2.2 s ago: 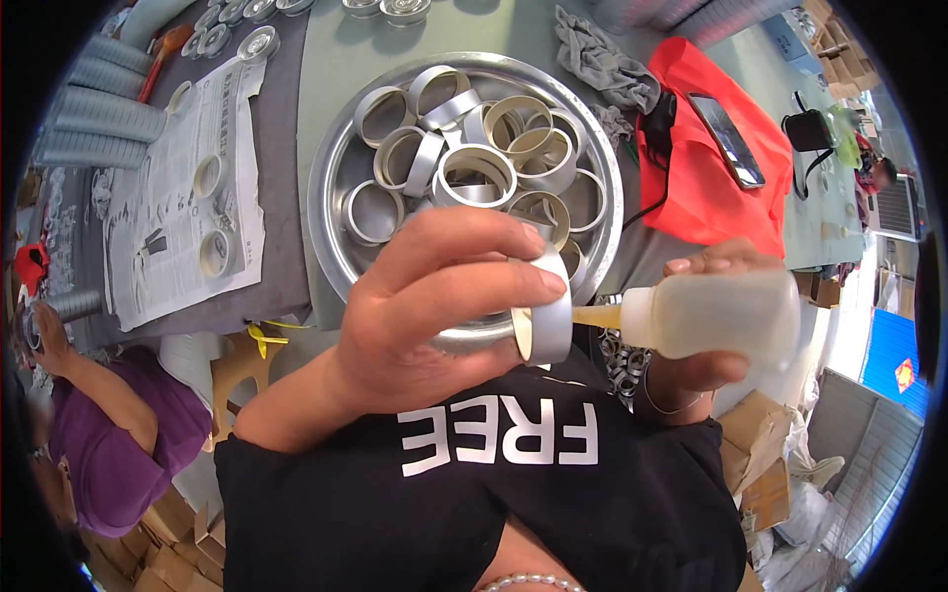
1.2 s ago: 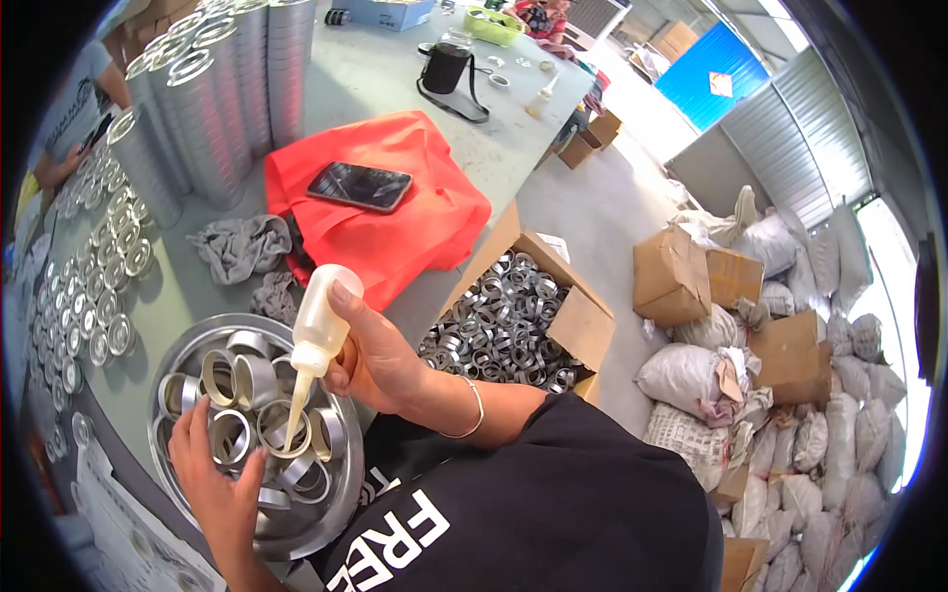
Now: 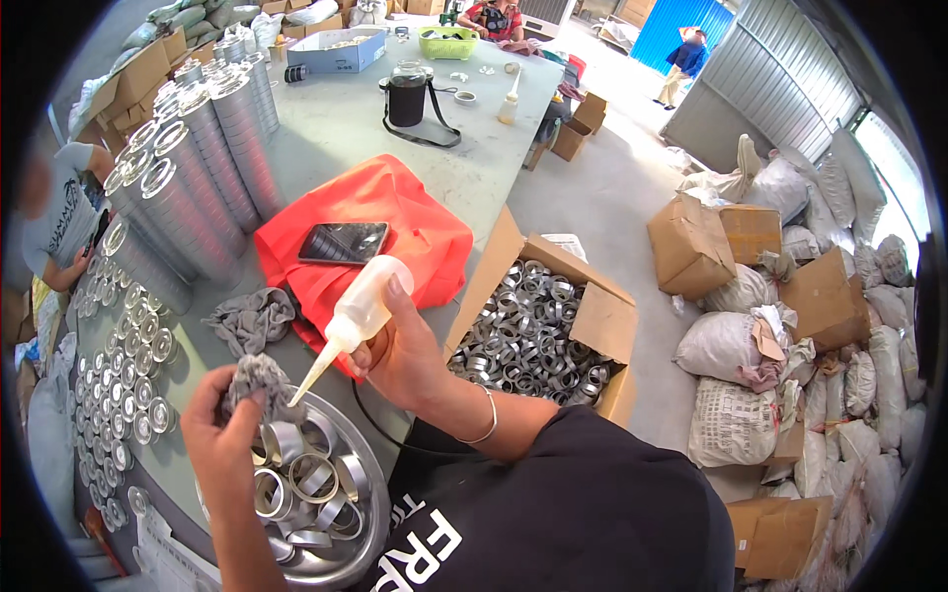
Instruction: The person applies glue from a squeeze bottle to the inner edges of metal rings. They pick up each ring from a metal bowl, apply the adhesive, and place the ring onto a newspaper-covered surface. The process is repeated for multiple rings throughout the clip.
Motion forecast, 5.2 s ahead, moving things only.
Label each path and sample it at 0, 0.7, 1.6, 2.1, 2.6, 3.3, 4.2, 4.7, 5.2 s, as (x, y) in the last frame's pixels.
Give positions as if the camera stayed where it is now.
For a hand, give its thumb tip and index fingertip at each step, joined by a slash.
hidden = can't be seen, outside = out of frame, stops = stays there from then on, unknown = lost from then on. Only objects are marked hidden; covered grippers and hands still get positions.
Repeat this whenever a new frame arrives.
translucent glue squeeze bottle: (366, 305) (366, 411) (377, 360) (432, 318) (392, 316) (369, 353) (373, 534) (370, 524) (362, 460)
small grey rag: (261, 388) (324, 502) outside (263, 353) (287, 367) stops
left hand: (257, 397)/(252, 382) (272, 507)/(273, 473) outside (247, 367)/(236, 356) (269, 449)/(241, 410) (294, 509)/(220, 475) (278, 538)/(344, 507) (334, 558)/(296, 505) (355, 529)/(313, 530)
right hand: (403, 275)/(353, 300) (385, 424)/(345, 381) (417, 326)/(361, 344) (465, 285)/(412, 302) (416, 285)/(366, 303) (391, 316)/(338, 338) (424, 568)/(329, 521) (428, 559)/(327, 511) (386, 482)/(328, 422)

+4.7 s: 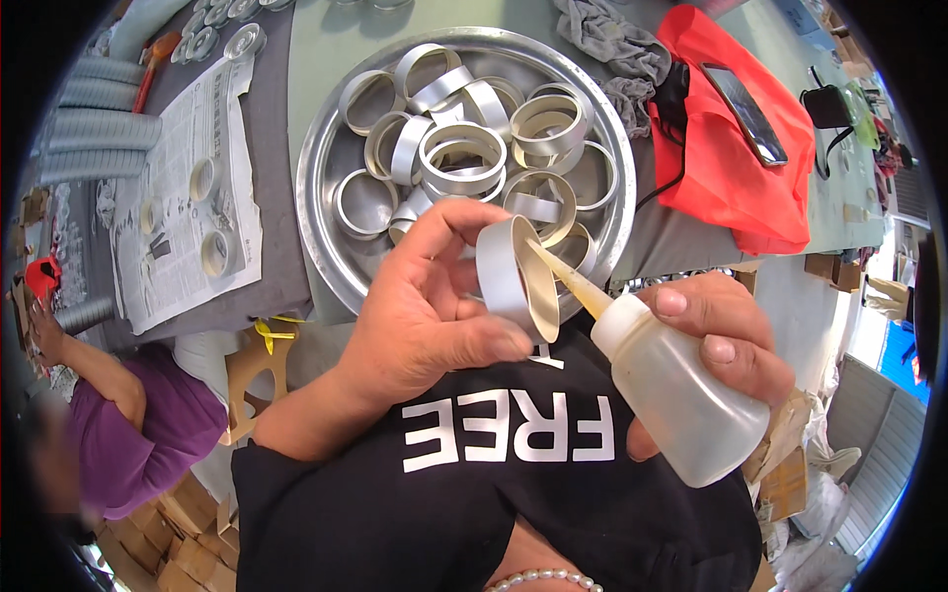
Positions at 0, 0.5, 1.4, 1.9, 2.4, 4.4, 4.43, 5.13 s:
translucent glue squeeze bottle: (678, 392) (729, 316) (727, 197) (762, 268) (641, 392) (727, 197) (727, 194) (753, 259)
silver metal ring: (518, 280) (558, 306) hidden hidden hidden hidden hidden hidden
silver metal ring: (366, 204) (366, 204) (371, 207) (420, 271) (493, 288) (188, 272) stops
silver metal ring: hidden hidden hidden hidden (410, 155) (410, 155) (404, 159) (429, 229)
left hand: (526, 350)/(511, 216) (540, 320)/(554, 289) (384, 229)/(367, 157) (398, 291)/(434, 209) (434, 240)/(521, 267) (343, 214)/(309, 148) (366, 202)/(345, 131) (397, 245)/(447, 174)
right hand: (619, 463)/(726, 350) (755, 383)/(720, 230) (777, 194)/(705, 160) (817, 329)/(768, 194) (580, 449)/(691, 347) (762, 198)/(701, 159) (765, 199)/(702, 158) (793, 320)/(747, 183)

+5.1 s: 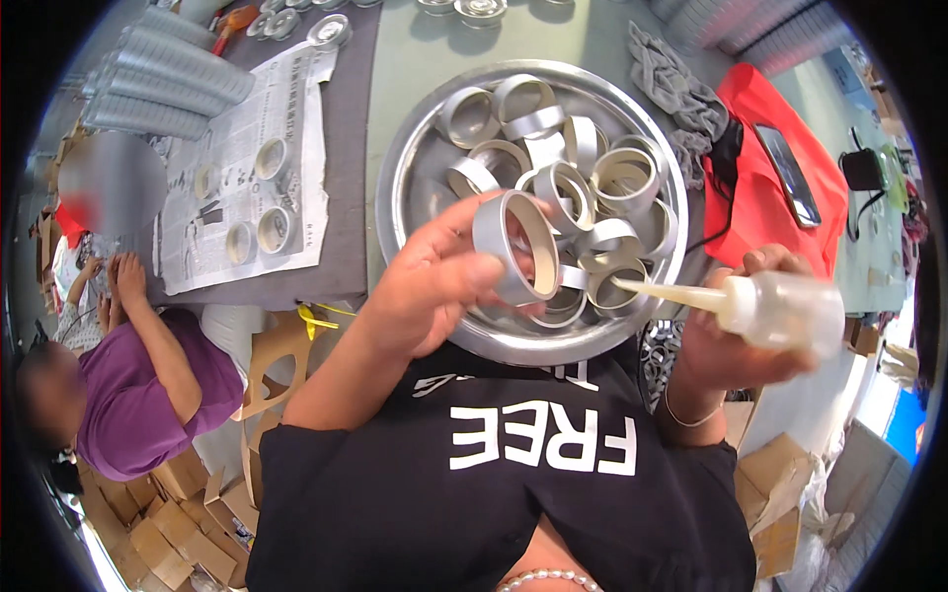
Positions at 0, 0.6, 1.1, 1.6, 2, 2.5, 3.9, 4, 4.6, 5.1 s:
translucent glue squeeze bottle: (781, 311) (677, 398) (725, 339) (747, 232) (756, 243) (760, 259) (700, 397) (705, 395) (741, 269) (761, 252)
silver metal ring: (517, 247) (556, 298) (586, 319) (475, 262) (200, 247) (213, 248) stops
silver metal ring: (564, 197) (564, 197) (564, 197) (564, 197) (564, 197) (563, 192) (578, 288) (581, 293) (604, 322) (226, 177)
left hand: (492, 256)/(530, 199) (528, 272)/(569, 263) (559, 353)/(601, 289) (457, 288)/(445, 202) (215, 239)/(186, 241) (577, 233)/(572, 145) (570, 322)/(577, 242) (575, 340)/(576, 234) (569, 341)/(610, 315) (248, 153)/(220, 142)
right hand: (809, 366)/(783, 243) (611, 458)/(723, 358) (721, 417)/(745, 275) (787, 234)/(724, 204) (796, 249)/(740, 211) (810, 266)/(743, 218) (636, 459)/(741, 353) (642, 462)/(745, 347) (795, 268)/(720, 229) (800, 252)/(743, 219)

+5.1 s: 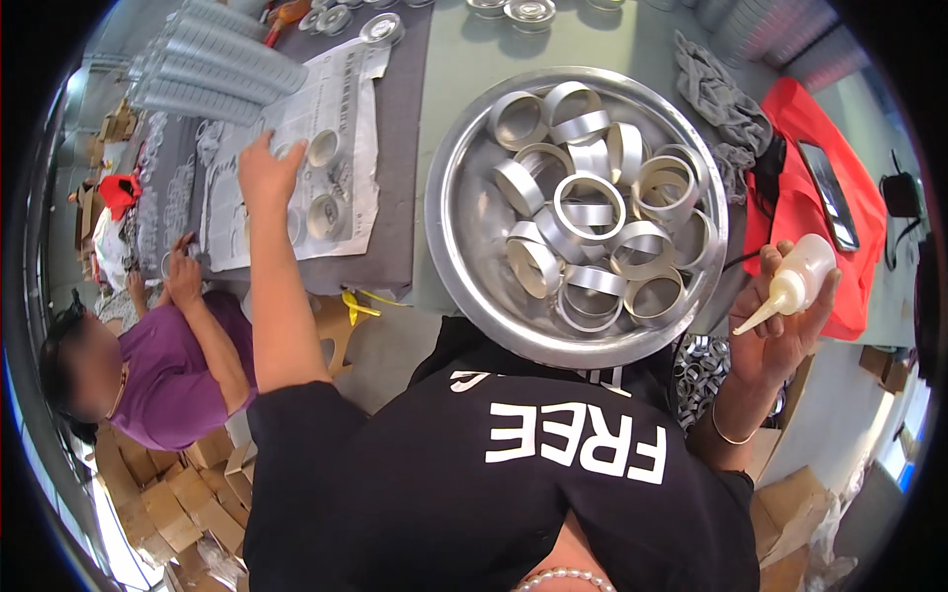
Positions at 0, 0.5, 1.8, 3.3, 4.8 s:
translucent glue squeeze bottle: (798, 275) (799, 279) (674, 420) (764, 267) (760, 275)
silver metal ring: (518, 188) (522, 188) (560, 312) (314, 140) hidden
left hand: (305, 139)/(277, 126) (538, 213)/(513, 160) (518, 263)/(574, 303) (340, 123)/(306, 91) (443, 240)/(414, 172)
right hand: (836, 280)/(784, 241) (842, 284)/(785, 243) (610, 472)/(715, 385) (809, 270)/(755, 237) (797, 284)/(742, 246)

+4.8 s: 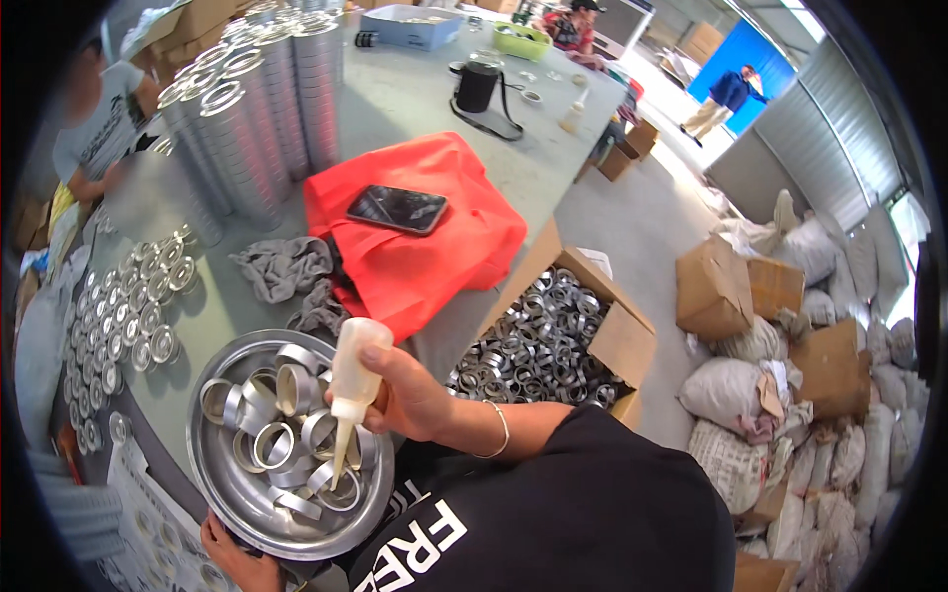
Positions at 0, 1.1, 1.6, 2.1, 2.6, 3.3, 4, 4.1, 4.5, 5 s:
translucent glue squeeze bottle: (357, 370) (392, 512) (376, 514) (360, 441) (382, 316) (382, 328) (372, 345) (377, 347) (367, 345) (384, 334)
silver metal ring: (221, 401) (358, 493) (346, 501) (360, 495) (151, 513) (151, 492) stops
silver metal ring: (214, 407) (214, 407) (214, 407) (214, 407) (214, 407) (212, 400) (247, 494) (213, 512) (237, 550) (208, 549)
left hand: (268, 534)/(214, 515) (279, 507)/(339, 491) (305, 532)/(295, 483) (359, 528)/(315, 513) (172, 518)/(130, 506) (215, 419)/(216, 380) (238, 502)/(245, 464) (198, 508)/(208, 480) (236, 543)/(211, 545) (228, 546)/(200, 533)
right hand: (373, 341)/(337, 369) (434, 556)/(357, 491) (417, 556)/(338, 491) (394, 472)/(327, 395) (400, 274)/(350, 319) (400, 288)/(354, 325) (393, 306)/(344, 335) (403, 305)/(350, 335) (391, 308)/(344, 334) (413, 302)/(360, 321)

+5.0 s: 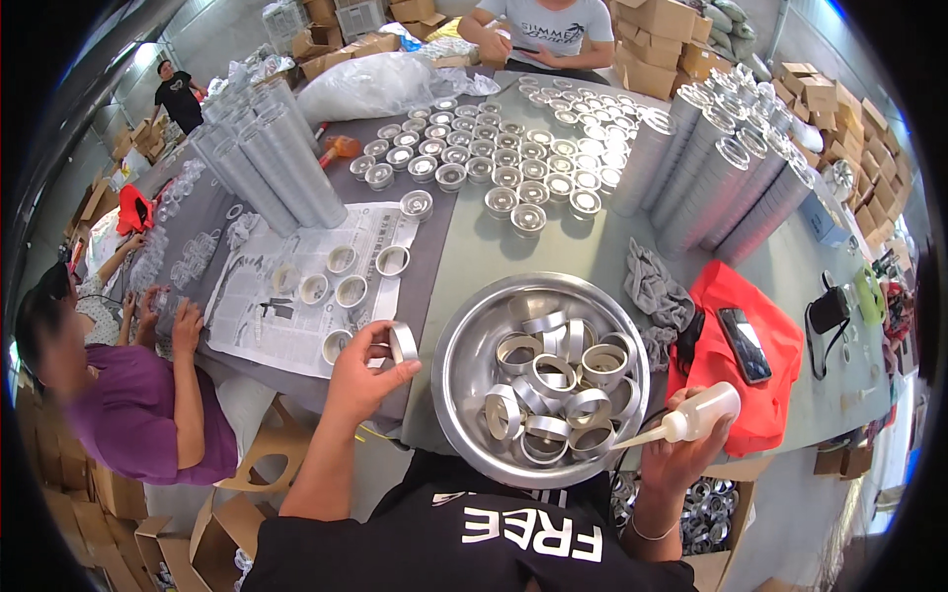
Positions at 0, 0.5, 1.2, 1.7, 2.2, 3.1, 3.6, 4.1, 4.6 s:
translucent glue squeeze bottle: (701, 413) (697, 409) (690, 416) (713, 417) (610, 478) (663, 396) (700, 377) (691, 385) (687, 380)
silver metal ring: (400, 345) hidden hidden (488, 404) (539, 415) (557, 421) (304, 320) stops
silver metal ring: (518, 354) (518, 354) (518, 354) (518, 354) (518, 354) (518, 354) (518, 354) (516, 343) (510, 336)
left hand: (415, 364)/(400, 328) (218, 544)/outside outside (434, 376)/(518, 361) (508, 385)/(555, 423) (543, 448)/(565, 428) (310, 330)/(286, 306) (504, 374)/(519, 348) (496, 358)/(519, 305)
right hand: (735, 417)/(698, 390) (736, 416)/(694, 383) (729, 420)/(685, 388) (752, 433)/(712, 384) (574, 506)/(623, 450) (688, 395)/(660, 369) (731, 371)/(690, 357) (724, 380)/(683, 365) (722, 375)/(680, 363)

